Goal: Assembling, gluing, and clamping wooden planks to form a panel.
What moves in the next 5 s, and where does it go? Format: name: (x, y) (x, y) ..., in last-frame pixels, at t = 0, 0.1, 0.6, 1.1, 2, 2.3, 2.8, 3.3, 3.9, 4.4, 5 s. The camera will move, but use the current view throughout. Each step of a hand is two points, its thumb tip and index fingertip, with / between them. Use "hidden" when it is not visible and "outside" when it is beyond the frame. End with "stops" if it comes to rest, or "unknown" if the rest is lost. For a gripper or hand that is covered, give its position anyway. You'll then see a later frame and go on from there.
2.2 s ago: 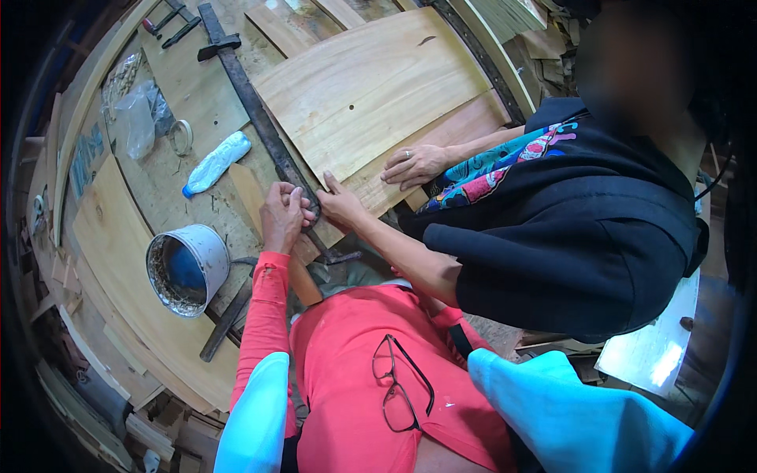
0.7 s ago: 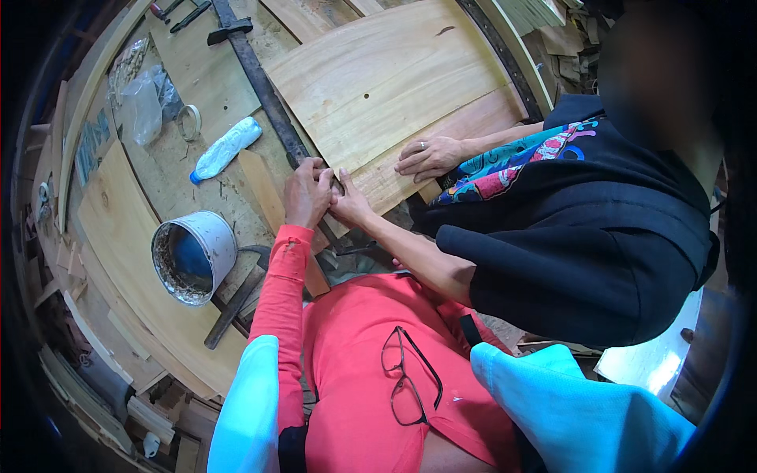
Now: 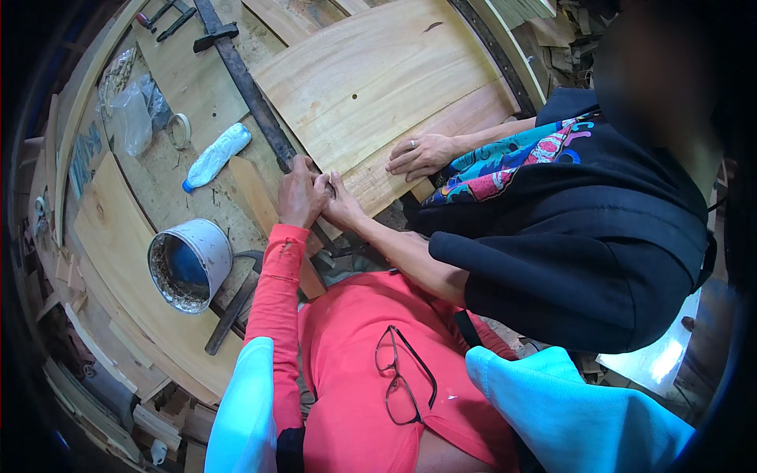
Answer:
left hand: (323, 175)/(310, 164) (329, 171)/(316, 158) (330, 178)/(317, 163) (334, 176)/(329, 176) (328, 174)/(327, 177) (329, 174)/(325, 180) (328, 176)/(329, 177) (326, 175)/(322, 182) (329, 172)/(327, 179) (328, 175)/(330, 178) (327, 169)/(323, 181)
right hand: (317, 192)/(325, 183) (323, 189)/(325, 180) (396, 240)/(393, 235) (403, 226)/(398, 222) (407, 230)/(400, 228) (401, 231)/(396, 228) (405, 229)/(399, 228) (396, 222)/(390, 220) (377, 204)/(365, 201) (372, 204)/(368, 204) (372, 205)/(371, 207)

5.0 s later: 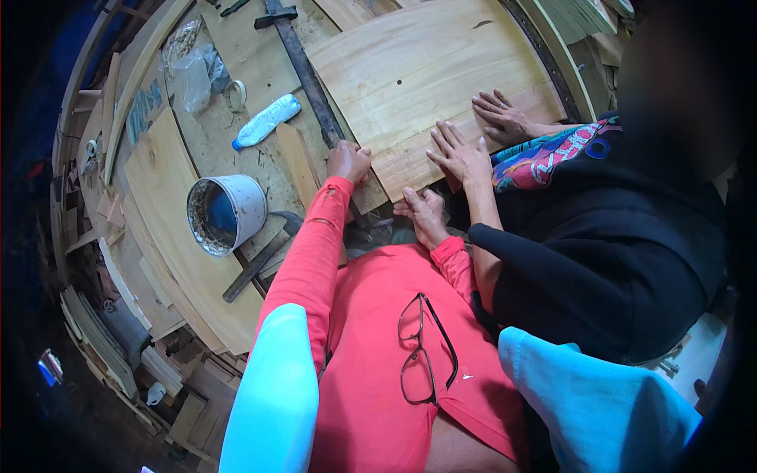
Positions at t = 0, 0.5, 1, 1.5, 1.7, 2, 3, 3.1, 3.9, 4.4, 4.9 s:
F-clamp with red handle: (232, 7) (232, 7) (232, 7) (232, 7) (232, 7) (232, 7) outside outside (155, 18) (168, 208) (254, 360)
left hand: (366, 148)/(362, 160) (366, 156)/(364, 162) (367, 154)/(360, 148) (373, 156)/(369, 148) (367, 157)/(365, 151) (336, 149)/(333, 155) (223, 154)/(223, 146) (222, 154)/(222, 146) (195, 163)/(195, 161) (278, 172)/(221, 110) (310, 363)/(294, 345)
right hand: (405, 188)/(405, 191) (407, 188)/(407, 190) (405, 165)/(383, 173) (419, 181)/(420, 184) (415, 182)/(415, 183) (385, 217)/(390, 226) (249, 23)/(242, 9) (249, 30)/(240, 18) unknown

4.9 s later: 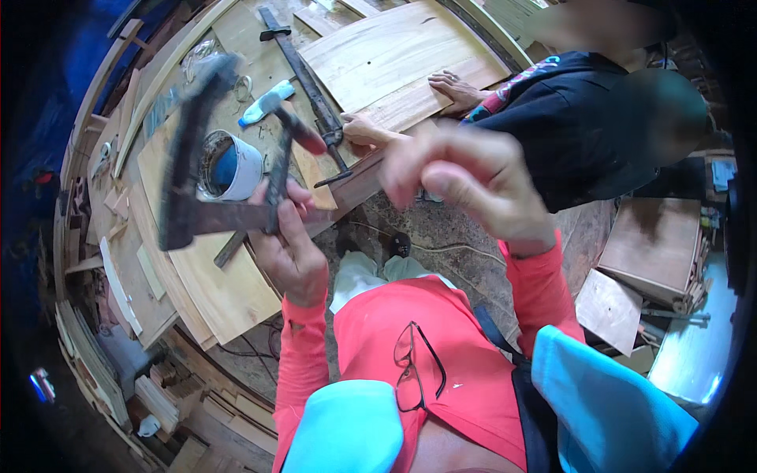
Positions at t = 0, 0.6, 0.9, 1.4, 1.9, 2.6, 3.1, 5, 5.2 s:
F-clamp with red handle: (231, 177) (330, 246) (340, 249) (349, 244) (358, 243) (358, 239) (371, 234) (403, 203) (411, 208)
left hand: (285, 202)/(272, 176) (338, 280)/(339, 274) (347, 284)/(348, 276) (356, 280)/(355, 270) (363, 280)/(361, 269) (362, 275)/(360, 267) (368, 259)/(369, 256) (286, 233)/(280, 226) (217, 247)/(217, 254)
right hand: (423, 169)/(403, 169) (448, 168)/(443, 162) (417, 152)/(399, 155) (433, 136)/(419, 142) (444, 153)/(437, 157) (459, 152)/(444, 155) (465, 147)/(454, 146) (415, 224)/(414, 220) (430, 219)/(431, 219)

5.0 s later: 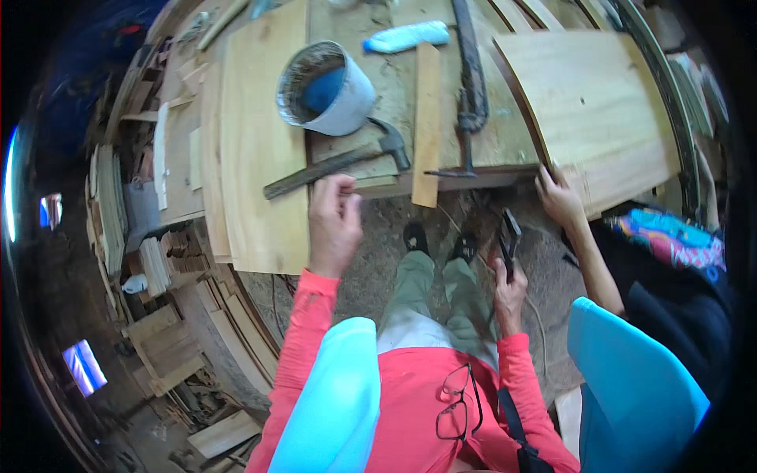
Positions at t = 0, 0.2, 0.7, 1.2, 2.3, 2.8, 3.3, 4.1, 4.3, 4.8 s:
F-clamp with red handle: (509, 240) (515, 246) (520, 258) (533, 277) (516, 272) hidden hidden hidden hidden (490, 324)
left hand: (365, 206)/(363, 195) (276, 178)/(272, 186) (217, 186)/(203, 183) (221, 177)/(209, 173) (200, 147)/(194, 139) (218, 66)/(213, 62) (220, 64)/(218, 62) outside/(213, 1) outside/(222, 1) (397, 59)/(396, 56)
right hand: (503, 263)/(504, 256) (520, 266)/(520, 264) (536, 286)/(537, 278) (545, 284)/(545, 280) (555, 234)/(555, 227) (543, 180)/(543, 174) (528, 176)/(529, 171) (499, 309)/(504, 302) (483, 316)/(490, 311) (481, 335)/(485, 333)

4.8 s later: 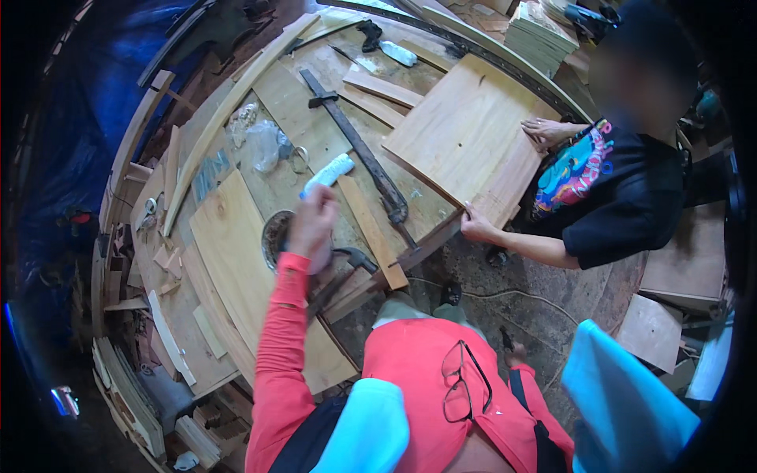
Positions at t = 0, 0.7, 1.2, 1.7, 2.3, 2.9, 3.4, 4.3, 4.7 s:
F-clamp with red handle: (507, 339) (499, 382) (566, 363) (614, 287) (643, 211) (643, 200) (643, 192) (648, 236) (591, 301)
small narrow wooden block: hidden hidden (519, 191) (519, 191) (519, 191) (499, 194) (598, 132) (648, 315) (581, 388)
left hand: (340, 201)/(338, 199) (518, 340)/(519, 335) (581, 300)/(580, 299) (593, 264)/(588, 265) (575, 190)/(570, 193) (499, 202)/(495, 204) (593, 138)/(591, 138) (637, 319)/(634, 319) (570, 390)/(562, 390)
right hand: (506, 351)/(509, 349) (498, 389)/(499, 391) (565, 364)/(561, 366) (611, 351)/(605, 358) (641, 216)/(639, 219) (631, 203)/(629, 203) (645, 197)/(643, 198) (652, 235)/(648, 234) (601, 306)/(597, 302)

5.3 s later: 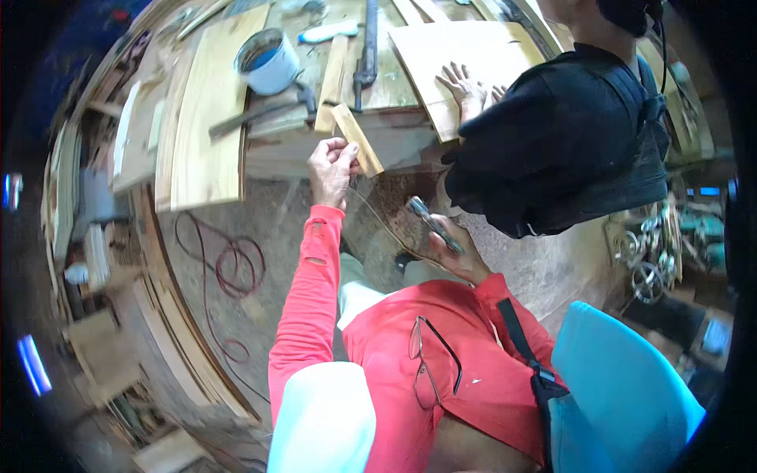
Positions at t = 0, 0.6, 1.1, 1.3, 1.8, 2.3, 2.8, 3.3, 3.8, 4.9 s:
F-clamp with red handle: (434, 225) (429, 198) (413, 154) (406, 147) (377, 142) (370, 135) (374, 141) (378, 148) (382, 155) (396, 160)
small narrow wooden block: (357, 141) (425, 100) stops
left hand: (354, 149)/(346, 146) (428, 109)/(420, 109) (368, 153)/(371, 150) (357, 151)/(356, 131) (331, 137)/(331, 131) (314, 121)/(325, 131) (314, 136)/(326, 152) (314, 136)/(332, 153) (330, 146)/(342, 162) (348, 145)/(364, 158)
right hand: (431, 237)/(428, 223) (418, 203)/(419, 200) (414, 159)/(403, 157) (414, 152)/(398, 148) (394, 143)/(381, 134) (410, 139)/(381, 131) (411, 143)/(380, 135) (415, 150)/(386, 143) (417, 156)/(394, 149) (424, 158)/(407, 153)

